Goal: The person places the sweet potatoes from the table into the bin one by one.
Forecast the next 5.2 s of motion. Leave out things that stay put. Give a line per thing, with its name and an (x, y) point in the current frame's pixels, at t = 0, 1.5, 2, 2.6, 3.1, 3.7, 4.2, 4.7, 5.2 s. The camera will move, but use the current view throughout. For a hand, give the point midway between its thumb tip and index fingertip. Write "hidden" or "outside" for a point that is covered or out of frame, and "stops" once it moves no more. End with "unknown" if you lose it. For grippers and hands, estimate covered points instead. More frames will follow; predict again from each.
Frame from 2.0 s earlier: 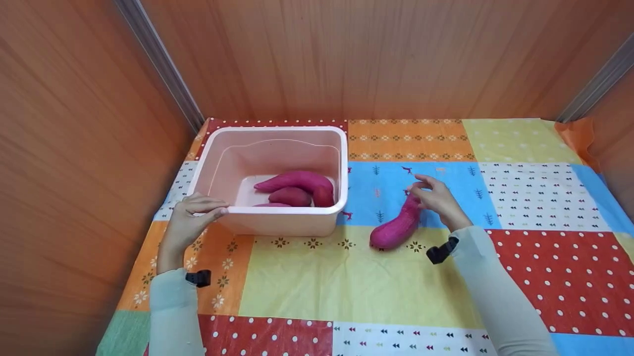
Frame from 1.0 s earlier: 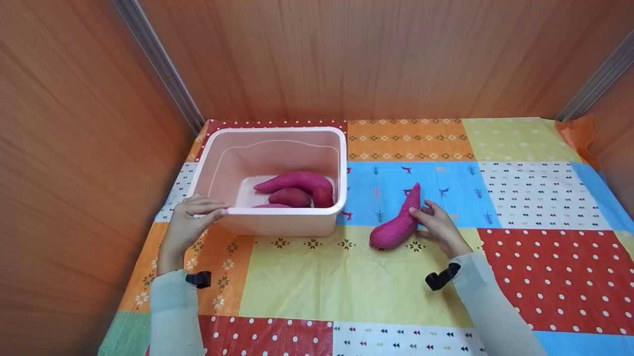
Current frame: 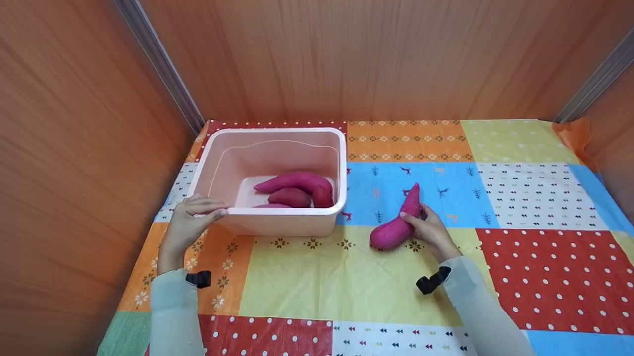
long curved magenta sweet potato: (401, 224) (405, 220) (405, 214) (401, 199) (398, 188) (391, 174) (384, 162) (374, 151) (358, 143)
right hand: (407, 208) (406, 205) (403, 200) (397, 184) (393, 172) (383, 156) (376, 147) (366, 137) (350, 129)

